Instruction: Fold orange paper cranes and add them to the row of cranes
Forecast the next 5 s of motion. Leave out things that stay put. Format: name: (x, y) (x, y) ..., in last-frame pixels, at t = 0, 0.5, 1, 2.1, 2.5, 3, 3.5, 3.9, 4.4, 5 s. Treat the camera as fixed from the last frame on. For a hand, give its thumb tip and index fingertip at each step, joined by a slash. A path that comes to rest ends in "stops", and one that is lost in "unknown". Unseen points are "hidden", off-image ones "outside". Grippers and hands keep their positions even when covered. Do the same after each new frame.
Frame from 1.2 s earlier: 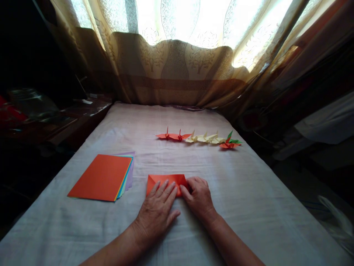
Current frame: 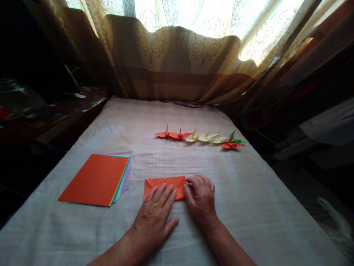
orange origami sheet: (165, 188) (164, 188) (165, 189) (166, 188) (166, 188) (165, 190) (164, 189) (166, 190) (172, 178) (175, 183)
left hand: (176, 218)/(177, 193) (177, 219)/(176, 194) (179, 218)/(177, 194) (166, 221)/(173, 201) (166, 224)/(171, 204) (151, 233)/(161, 203) (140, 205)/(141, 203) (156, 188)/(153, 182) (165, 180)/(162, 172) (160, 191)/(169, 183)
right hand: (188, 185)/(186, 181) (181, 190)/(176, 183) (181, 190)/(177, 183) (180, 196)/(180, 188) (184, 196)/(181, 190) (187, 195)/(182, 189) (187, 195)/(181, 189) (187, 196)/(182, 189) (189, 193)/(196, 175) (190, 197)/(179, 193)

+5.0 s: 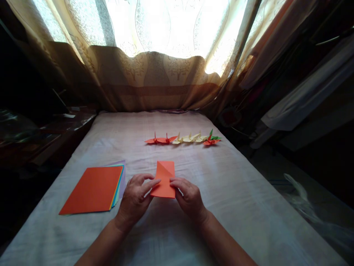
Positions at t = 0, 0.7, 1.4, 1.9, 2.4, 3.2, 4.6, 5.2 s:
orange origami sheet: (164, 180) (162, 189) (161, 185) (160, 184) (161, 185) (160, 184) (161, 188) (160, 188)
left hand: (152, 188)/(160, 180) (156, 195)/(158, 188) (166, 208)/(169, 192) (166, 207)/(167, 192) (165, 207)/(167, 192) (164, 206)/(167, 192) (145, 222)/(152, 203) (149, 222)/(152, 204)
right hand: (177, 188)/(168, 187) (174, 195)/(171, 196) (170, 187)/(170, 186) (170, 186)/(170, 187) (170, 186)/(168, 179) (169, 187)/(167, 181) (172, 204)/(168, 196) (167, 217)/(164, 193)

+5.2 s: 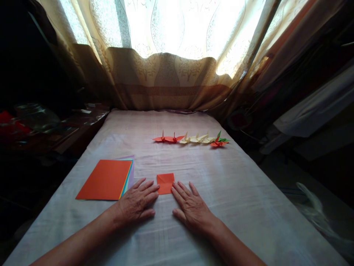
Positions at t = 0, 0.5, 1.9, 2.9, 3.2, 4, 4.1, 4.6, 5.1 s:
orange origami sheet: (165, 183) (165, 183) (167, 189) (169, 174) (171, 175) (174, 173) (174, 173) (170, 175) (172, 178)
left hand: (155, 214)/(158, 198) (160, 195)/(162, 190) (157, 185)/(159, 184) (160, 183)/(164, 183) (163, 187)/(168, 183) (164, 184)/(166, 182) (164, 185)/(166, 181) (164, 185)/(167, 184) (162, 191)/(166, 192)
right hand: (172, 211)/(170, 189) (170, 200)/(169, 181) (175, 180)/(172, 174) (179, 183)/(173, 174) (177, 186)/(171, 186) (181, 185)/(177, 186) (182, 185)/(177, 187) (178, 187)/(175, 189) (190, 177)/(187, 180)

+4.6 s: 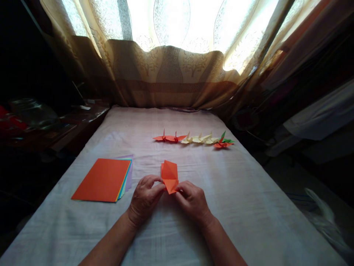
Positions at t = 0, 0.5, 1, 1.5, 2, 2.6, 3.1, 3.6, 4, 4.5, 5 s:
left hand: (163, 189)/(166, 188) (161, 195)/(165, 195) (163, 193)/(167, 190) (176, 188)/(168, 187) (170, 188)/(171, 176) (158, 199)/(164, 191) (158, 199)/(159, 193) (155, 183)/(152, 186) (161, 188)/(164, 186) (167, 202)/(170, 189) (166, 202)/(170, 188)
right hand: (178, 191)/(175, 193) (191, 180)/(188, 184) (193, 178)/(192, 187) (192, 176)/(192, 180) (177, 204)/(174, 191) (180, 196)/(176, 193) (171, 198)/(171, 189) (180, 193)/(178, 194) (182, 193)/(183, 198) (186, 195)/(185, 197) (186, 196)/(186, 199)

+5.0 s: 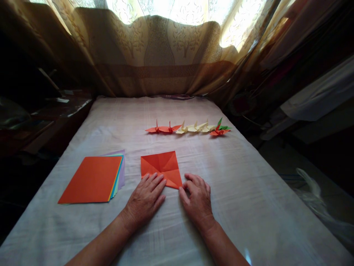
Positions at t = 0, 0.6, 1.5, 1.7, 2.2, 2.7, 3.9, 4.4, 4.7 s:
left hand: (162, 196)/(166, 181) (164, 199)/(168, 184) (166, 202)/(170, 186) (166, 202)/(170, 186) (157, 205)/(161, 184) (144, 198)/(145, 180) (151, 184)/(153, 182) (149, 190)/(155, 183) (150, 193)/(155, 185)
right hand: (183, 187)/(182, 190) (183, 187)/(182, 191) (176, 202)/(174, 188) (181, 202)/(180, 189) (185, 203)/(180, 190) (185, 202)/(180, 190) (176, 179)/(175, 181) (175, 178)/(172, 178) (168, 169)/(168, 170)

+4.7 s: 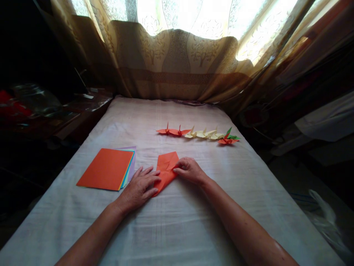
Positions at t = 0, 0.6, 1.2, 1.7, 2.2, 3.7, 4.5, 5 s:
left hand: (155, 189)/(160, 182) (156, 189)/(158, 183) (157, 191)/(163, 183) (157, 191)/(163, 184) (151, 194)/(158, 191) (163, 210)/(167, 186) (155, 217)/(163, 191) (146, 203)/(150, 197)
right hand: (174, 169)/(174, 171) (171, 168)/(171, 165) (172, 165)/(171, 160) (171, 165)/(172, 159) (169, 166)/(165, 165) (172, 172)/(176, 156) (164, 183)/(162, 168) (165, 182)/(162, 168)

